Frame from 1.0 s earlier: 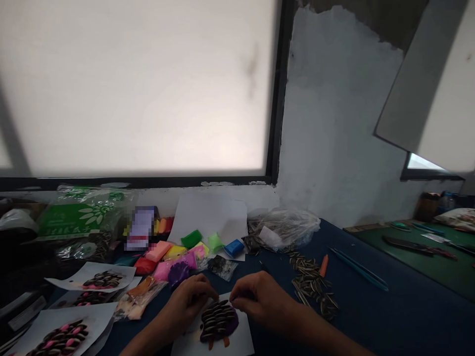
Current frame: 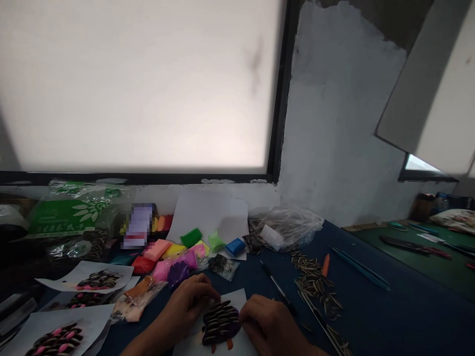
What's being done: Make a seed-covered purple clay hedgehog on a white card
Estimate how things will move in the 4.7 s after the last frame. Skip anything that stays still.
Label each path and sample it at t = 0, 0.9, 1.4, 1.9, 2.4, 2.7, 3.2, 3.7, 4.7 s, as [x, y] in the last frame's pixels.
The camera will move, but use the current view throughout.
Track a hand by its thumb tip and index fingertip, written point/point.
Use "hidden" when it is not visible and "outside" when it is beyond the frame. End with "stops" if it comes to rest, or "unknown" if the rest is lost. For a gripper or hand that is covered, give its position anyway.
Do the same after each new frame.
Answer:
striped sunflower seed: hidden hidden hidden hidden hidden hidden hidden [256, 298] [259, 312]
right hand: [243, 321]/[240, 326] [240, 325]/[237, 329] [235, 331]/[236, 327] [266, 287]/[259, 293] [280, 300]/[272, 306] [283, 306]/[272, 311] [260, 298]/[248, 299] [262, 302]/[252, 299] [270, 315]/[261, 315]

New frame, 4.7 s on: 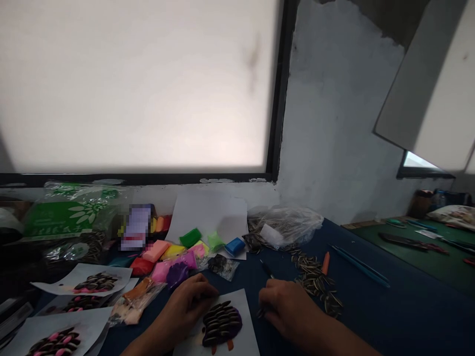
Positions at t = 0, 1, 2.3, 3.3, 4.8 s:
striped sunflower seed: [260, 311] [238, 326] [234, 328] [237, 324] hidden
right hand: [271, 314]/[262, 315] [245, 323]/[242, 333] [240, 327]/[238, 335] [245, 319]/[242, 321] [312, 322]/[316, 320]

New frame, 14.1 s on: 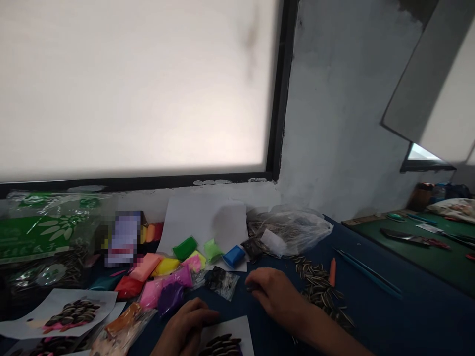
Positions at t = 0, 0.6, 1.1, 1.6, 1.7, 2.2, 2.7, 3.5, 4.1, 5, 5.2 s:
striped sunflower seed: [249, 288] [239, 340] [236, 341] stops
right hand: [257, 294]/[245, 289] [253, 345]/[241, 345] [247, 348]/[239, 350] [247, 343]/[243, 353] [248, 343]/[245, 352] [244, 343]/[241, 347] [242, 344]/[231, 341] [277, 311]/[273, 324] [324, 348]/outside [306, 342]/[303, 351] [305, 313]/[297, 319]

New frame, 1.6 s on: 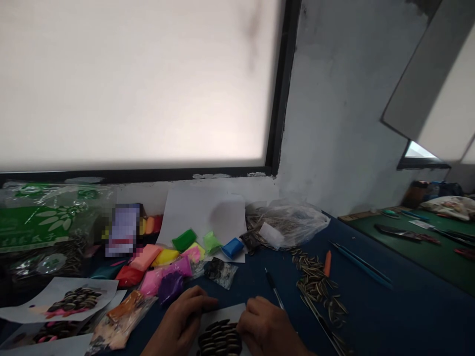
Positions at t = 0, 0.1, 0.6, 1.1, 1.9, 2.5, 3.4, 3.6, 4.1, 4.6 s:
right hand: [245, 329]/[241, 337] [246, 328]/[243, 336] [242, 328]/[239, 332] [240, 329]/[229, 327] [274, 299]/[270, 311] [318, 332]/[311, 346] [301, 327]/[298, 335] [301, 301]/[293, 307] [301, 289]/[274, 278] [282, 297]/[284, 306]

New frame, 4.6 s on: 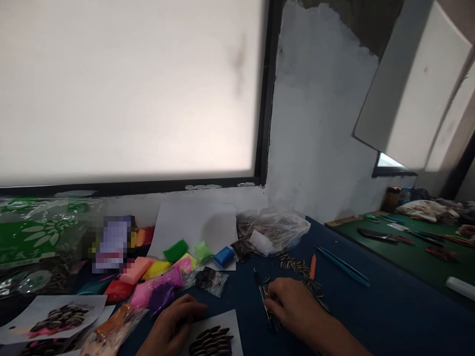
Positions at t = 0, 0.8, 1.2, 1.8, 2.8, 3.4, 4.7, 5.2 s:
blue ballpoint pen: [263, 297] [274, 283] [263, 278] stops
striped sunflower seed: hidden hidden hidden hidden [249, 322] [239, 338] [251, 311] hidden
right hand: [270, 300]/[272, 308] [287, 288]/[285, 296] [278, 290]/[279, 296] [275, 305]/[270, 312] [252, 322]/[246, 326] [250, 345]/[242, 342] [260, 312]/[250, 319] [268, 311]/[259, 318]

